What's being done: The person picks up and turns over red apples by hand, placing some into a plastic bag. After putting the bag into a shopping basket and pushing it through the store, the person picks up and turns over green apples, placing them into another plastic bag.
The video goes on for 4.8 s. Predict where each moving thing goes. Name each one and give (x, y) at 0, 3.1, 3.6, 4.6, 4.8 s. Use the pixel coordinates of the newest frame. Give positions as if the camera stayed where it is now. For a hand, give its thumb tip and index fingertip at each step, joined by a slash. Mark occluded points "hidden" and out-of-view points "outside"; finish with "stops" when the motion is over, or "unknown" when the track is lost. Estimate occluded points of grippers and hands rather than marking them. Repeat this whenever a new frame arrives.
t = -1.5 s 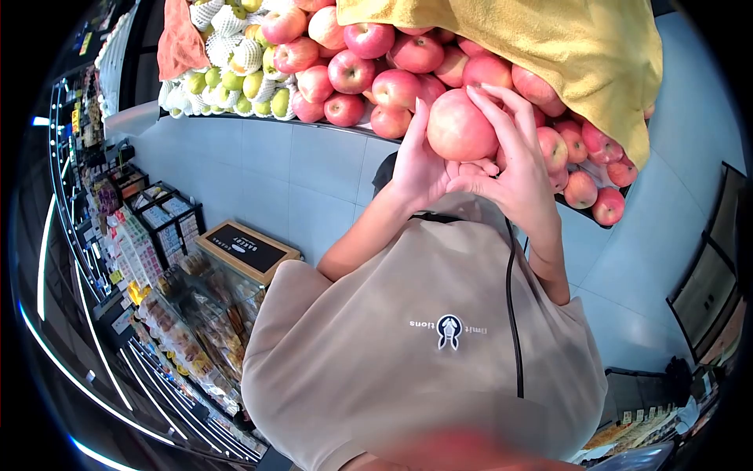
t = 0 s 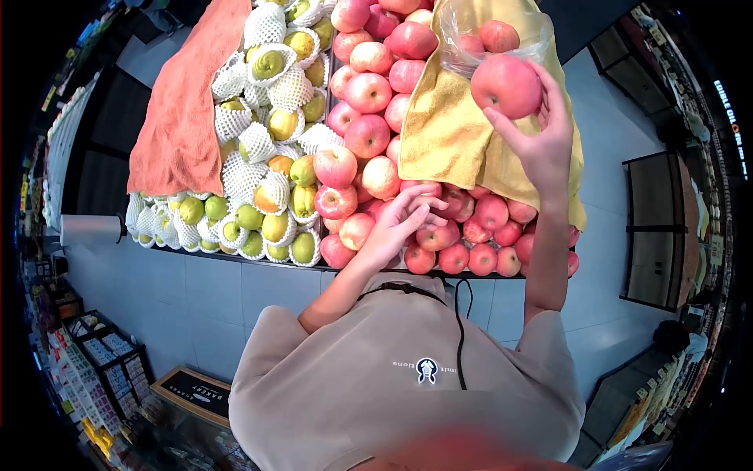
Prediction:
red apple: (438, 233) (447, 233) (466, 241) (477, 239) (478, 244)
left hand: (425, 206)/(437, 188) (430, 249)/(450, 241) (471, 245)/(483, 221) (483, 262)/(483, 207) (480, 270)/(480, 205)
right hand: (488, 110)/(524, 61) (561, 101)/(567, 92) (507, 244)/(520, 223) (463, 246)/(500, 222) (459, 248)/(508, 223)

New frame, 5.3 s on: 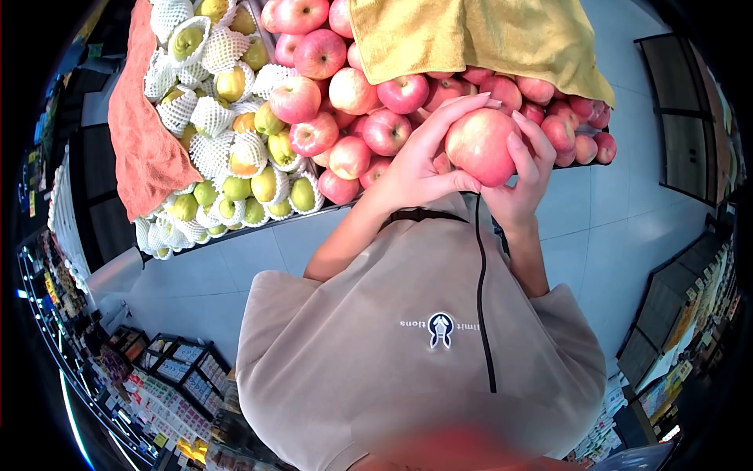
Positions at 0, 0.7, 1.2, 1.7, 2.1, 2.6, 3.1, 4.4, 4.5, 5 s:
red apple: (484, 146) (479, 130) (480, 145) (476, 128) (446, 137) (460, 98) hidden hidden hidden hidden
left hand: (481, 198)/(484, 96) (421, 103)/(462, 90) (487, 205)/(479, 100) (474, 163)/(468, 81) (417, 94)/(461, 86) (409, 104)/(444, 85) (435, 149)/(446, 124) outside unknown
right hand: (462, 158)/(511, 134) (453, 156)/(496, 100) (468, 181)/(487, 100) (456, 150)/(502, 106) (443, 161)/(471, 106) (453, 134)/(485, 68) unknown

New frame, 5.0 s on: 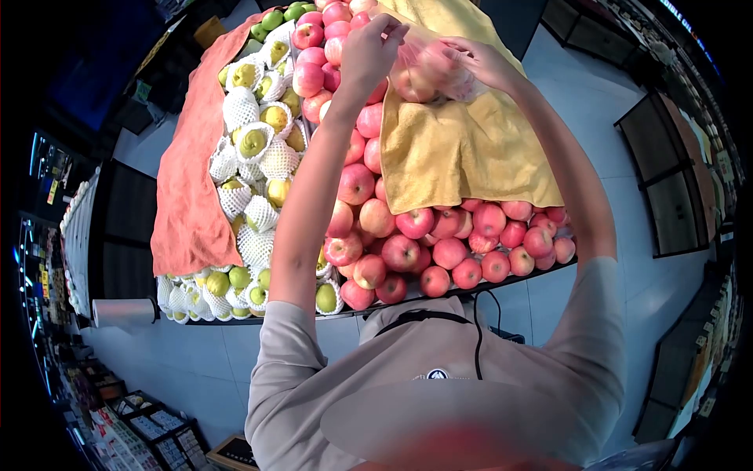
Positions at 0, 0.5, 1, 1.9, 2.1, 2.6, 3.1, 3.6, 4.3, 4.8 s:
red apple: (454, 80) (454, 80) (454, 80) (454, 80) (454, 80) (444, 83) (488, 128) hidden hidden hidden
clear plastic bag of red apples: (432, 68) (433, 67) (426, 64) (433, 72) (436, 73) (435, 79) (457, 91) (560, 242) (501, 405) (443, 364)
left hand: (406, 28)/(398, 31) (390, 15)/(387, 18) outside (405, 25)/outside (412, 25)/(401, 12) (415, 24)/(422, 22) outside (579, 171)/(606, 148) (552, 369)/(558, 364) (447, 406)/(447, 402)
right hand: (443, 60)/(438, 40) (468, 22)/(466, 16) outside (475, 13)/outside (427, 34)/(426, 1) (424, 19)/(426, 6) (485, 1)/outside (676, 220)/(649, 235) (534, 412)/(540, 410) (468, 377)/(470, 374)

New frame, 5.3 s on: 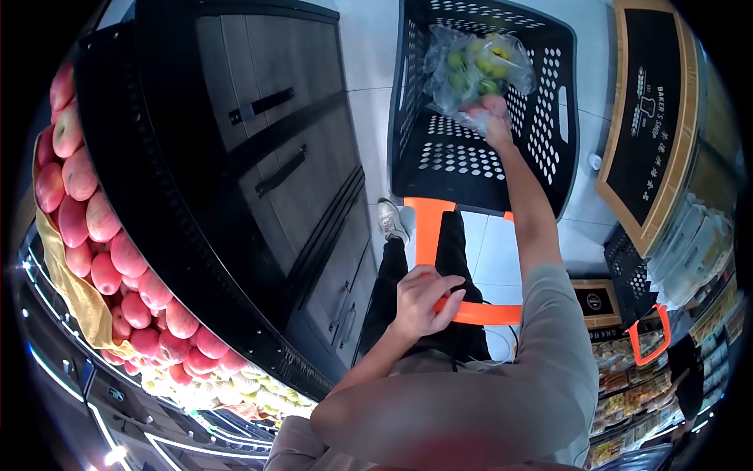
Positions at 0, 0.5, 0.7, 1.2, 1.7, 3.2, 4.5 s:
clear plastic bag of red apples: (484, 113) (479, 108) (478, 98) stops
black shopping basket with orange handle: (482, 106) (503, 116) (522, 126) (542, 193) (553, 166) (612, 278) (449, 381)
left hand: (455, 290)/(459, 281) (448, 283)/(453, 280) (453, 276)/(455, 275) (467, 305)/(470, 285) (441, 238)/(450, 230) (657, 183)/(652, 182) (485, 323)/(482, 322)
right hand: (487, 128)/(485, 123) (480, 129)/(480, 119) (476, 150)/(478, 130) (480, 304)/(479, 272) (469, 258)/(473, 252) (661, 142)/(646, 138) (473, 328)/(468, 327)

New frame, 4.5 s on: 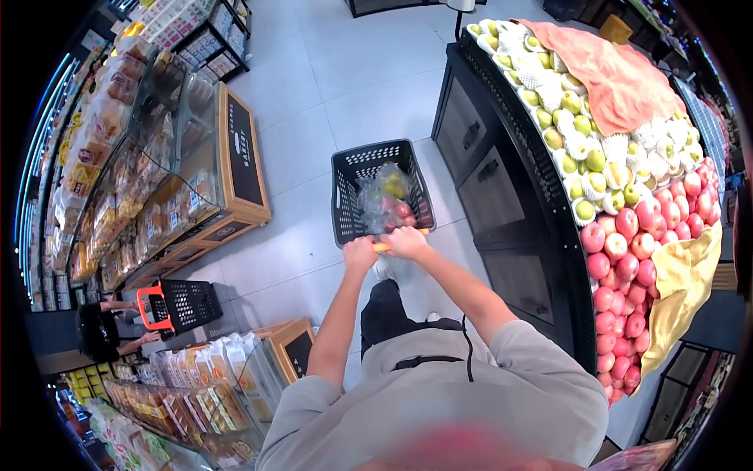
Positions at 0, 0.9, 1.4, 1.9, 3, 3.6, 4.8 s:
black shopping basket with orange handle: (380, 192) (368, 83) (380, 44) (417, 21) (521, 23) (560, 37) (619, 84)
left hand: (372, 246)/(373, 242) (356, 125)/(356, 124) (356, 70)/(357, 71) (383, 32)/(385, 34) (495, 19)/(496, 21) (539, 30)/(538, 30) (607, 68)/(608, 69)
right hand: (387, 250)/(388, 243) (367, 123)/(368, 118) (364, 70)/(367, 68) (386, 31)/(391, 31) (498, 21)/(502, 22) (541, 30)/(544, 32) (606, 67)/(606, 69)

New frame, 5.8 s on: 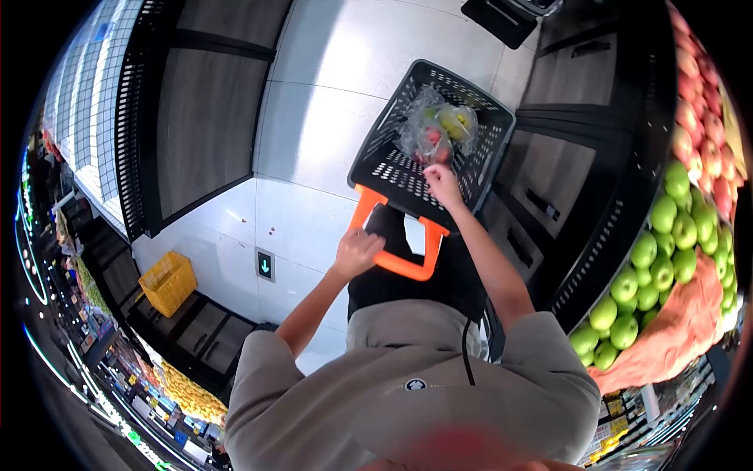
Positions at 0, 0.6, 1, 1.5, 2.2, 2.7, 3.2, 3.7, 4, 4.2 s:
black shopping basket with orange handle: (433, 144) (431, 147) (429, 142) (419, 131) (405, 122) (417, 110) (440, 116) (452, 112) (483, 106) (533, 118)
clear plastic bag of green apples: (426, 117) (418, 136) (422, 135) (424, 128) (448, 104) (542, 156) (668, 344) (676, 384) (669, 359) (666, 351)
left hand: (376, 247)/(378, 244) (376, 275)/(379, 281) (382, 270)/(383, 280) (395, 257)/(395, 270) (395, 241)/(398, 236) (379, 211)/(377, 204) (366, 204)/(367, 198) (370, 200)/(364, 188) (403, 182)/(397, 163) (476, 179)/(470, 154)
right hand: (424, 172)/(423, 172) (428, 125)/(423, 120) (431, 133)/(430, 130) (433, 132)/(432, 132) (461, 97)/(454, 94) unknown

